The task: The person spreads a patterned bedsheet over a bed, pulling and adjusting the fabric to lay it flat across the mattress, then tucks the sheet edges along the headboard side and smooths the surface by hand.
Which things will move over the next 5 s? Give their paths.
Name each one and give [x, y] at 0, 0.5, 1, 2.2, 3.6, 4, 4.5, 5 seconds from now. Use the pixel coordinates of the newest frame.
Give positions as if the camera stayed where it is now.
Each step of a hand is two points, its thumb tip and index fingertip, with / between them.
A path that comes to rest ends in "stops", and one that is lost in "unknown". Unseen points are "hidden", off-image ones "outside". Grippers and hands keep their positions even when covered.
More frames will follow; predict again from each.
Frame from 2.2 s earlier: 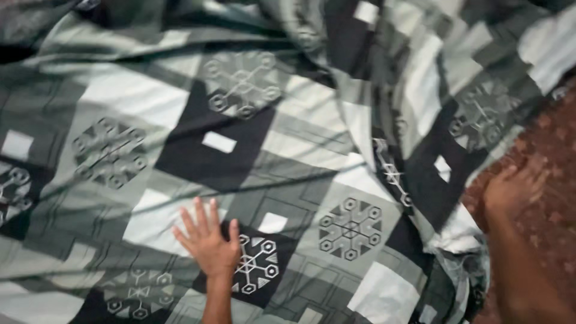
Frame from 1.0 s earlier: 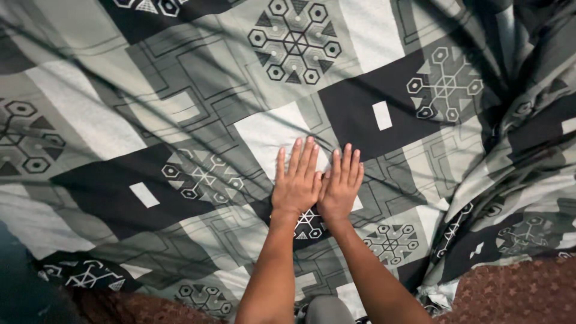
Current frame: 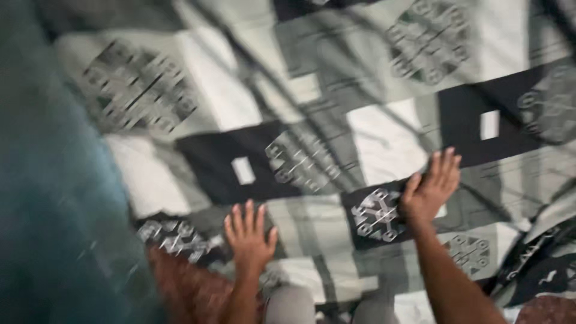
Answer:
grey, black and white patterned bedsheet: [328, 148] [330, 173] [348, 241] [370, 268] [392, 291] outside outside outside
left hand: [273, 228]/[260, 207] [277, 221]/[264, 199] [278, 222]/[266, 201] [263, 274]/[235, 263] [249, 275]/[275, 259] outside outside outside
right hand: [415, 173]/[436, 152] [351, 205]/[364, 190] [279, 249]/[285, 231] [280, 249]/[274, 220] [295, 251]/[289, 250] outside/[265, 313] outside outside

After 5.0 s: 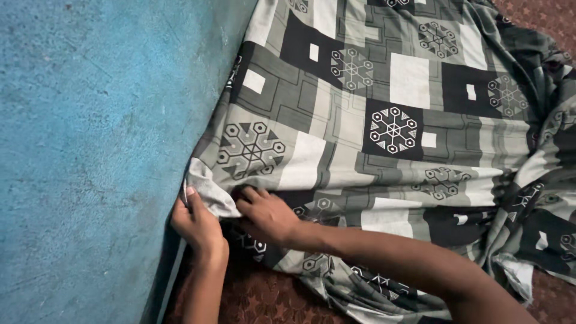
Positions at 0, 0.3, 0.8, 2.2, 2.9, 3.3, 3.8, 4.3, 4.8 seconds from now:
grey, black and white patterned bedsheet: [392, 148] [385, 149] [382, 153] [389, 144] [380, 149] [382, 153] [382, 153] [380, 151] [371, 154]
brown star-patterned mattress: [261, 297] [261, 297] [200, 286] [268, 322] outside outside outside outside [255, 322]
left hand: [190, 187]/[192, 180] [192, 213]/[186, 211] [272, 237]/[261, 221] [281, 265]/[279, 253] [275, 263]/[269, 258] [273, 264]/[271, 251] [270, 260]/[262, 243] [238, 244]/[239, 244] [207, 262]/[194, 255]
right hand: [240, 230]/[239, 210] [224, 259]/[220, 251] [260, 202]/[266, 197] [248, 227]/[250, 218] [264, 229]/[283, 220] [269, 231]/[270, 226] [272, 204]/[283, 209] [259, 230]/[267, 220] [226, 236]/[233, 202]

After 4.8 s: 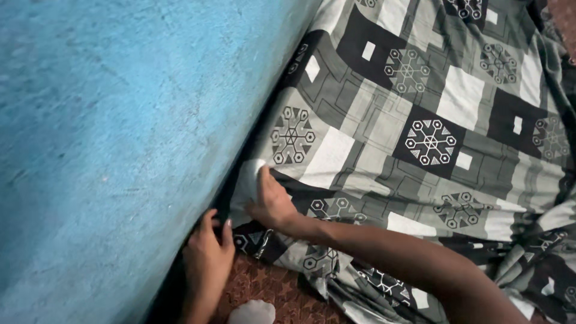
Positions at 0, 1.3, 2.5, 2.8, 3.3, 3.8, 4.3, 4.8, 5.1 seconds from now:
grey, black and white patterned bedsheet: [423, 157] [413, 138] [399, 99] [410, 114] [421, 141] [435, 144] [418, 160] [406, 166] [409, 173]
brown star-patterned mattress: [275, 293] hidden hidden hidden hidden outside stops
left hand: [228, 224]/[215, 214] [317, 131]/[310, 112] [312, 132]/[308, 108] [311, 135]/[309, 111] [311, 131]/[307, 106] [314, 128]/[309, 105] [302, 164]/[301, 150] [241, 254]/[226, 251] [227, 254]/[235, 248]
right hand: [248, 204]/[262, 172] [316, 144]/[312, 148] [326, 9]/outside [318, 37]/[319, 19] [271, 129]/[274, 100] [348, 216]/[348, 205] [328, 209]/[330, 185] [296, 255]/[299, 243] [282, 277]/[278, 278]

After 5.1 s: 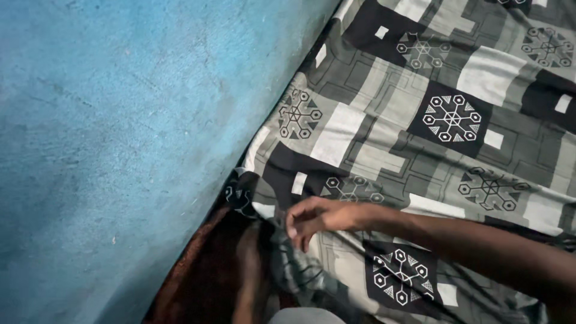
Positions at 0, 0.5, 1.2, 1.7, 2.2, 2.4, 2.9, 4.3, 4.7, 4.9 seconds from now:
grey, black and white patterned bedsheet: [432, 148] [417, 160] [391, 188] [380, 170] [364, 152] [352, 157] [342, 165] [319, 236] [313, 242] [310, 239]
left hand: [254, 227]/[261, 225] [225, 260]/[230, 260] [233, 285]/[205, 237] [225, 274]/[207, 258] [276, 276]/[255, 269] [314, 306]/[279, 291] [287, 318]/[274, 314] outside outside outside
right hand: [295, 233]/[293, 238] [313, 320]/[273, 305] [314, 280]/[317, 264] [299, 220]/[283, 207] [297, 219]/[272, 202] [296, 217]/[270, 201] [300, 206]/[282, 190] outside outside outside

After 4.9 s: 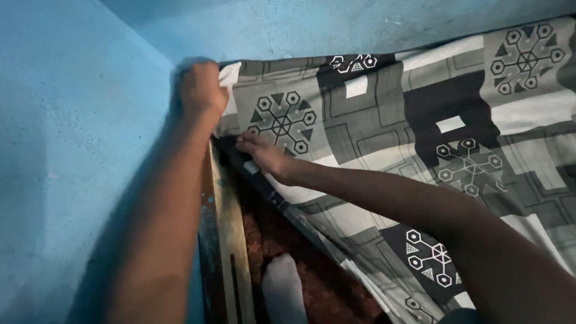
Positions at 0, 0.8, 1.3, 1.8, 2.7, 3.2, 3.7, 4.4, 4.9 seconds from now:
grey, black and white patterned bedsheet: [419, 157] [449, 160] [450, 155] [446, 158] [500, 189] [527, 199] [505, 198] [477, 191] [476, 190]
brown star-patterned mattress: [297, 252] [297, 252] [297, 252] [279, 227] [318, 187] [321, 187] [301, 187] [290, 185] [288, 184]
left hand: [225, 87]/[217, 79] [231, 105]/[235, 106] [230, 103]/[230, 100] [241, 108]/[238, 103] [313, 255]/[313, 255] [307, 253]/[311, 250] [269, 247]/[273, 249] [257, 244]/[256, 244] [262, 227]/[257, 225]
right hand: [243, 148]/[240, 147] [281, 116]/[283, 102] [300, 101]/[295, 75] [299, 110]/[295, 96] [359, 217]/[355, 214] [373, 244]/[366, 232] [326, 194]/[318, 184] [315, 178]/[304, 160] [313, 179]/[305, 157]

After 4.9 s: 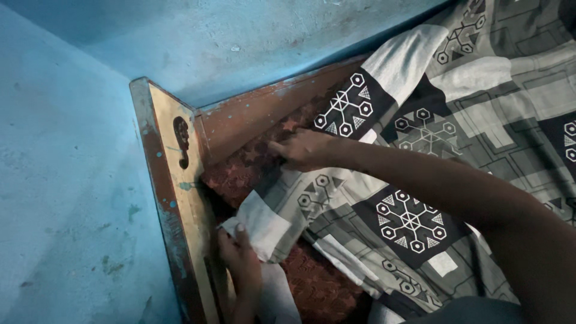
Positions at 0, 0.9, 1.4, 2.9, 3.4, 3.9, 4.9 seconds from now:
grey, black and white patterned bedsheet: [436, 153] [427, 142] [431, 144] [420, 169] [423, 171] [412, 170] [411, 170]
brown star-patterned mattress: [252, 171] [247, 165] [256, 157] [314, 274] [313, 273] [306, 271] [303, 267]
left hand: [240, 222]/[236, 222] [230, 222]/[236, 216] [230, 227]/[232, 226] [285, 222]/[273, 207] [263, 220]/[239, 214] [238, 200]/[234, 200] [252, 160]/[245, 141]
right hand: [285, 167]/[273, 146] [285, 154]/[265, 146] [310, 149]/[316, 131] [349, 155]/[333, 132] [364, 135]/[348, 123] [346, 123]/[335, 106] [350, 115]/[340, 101]

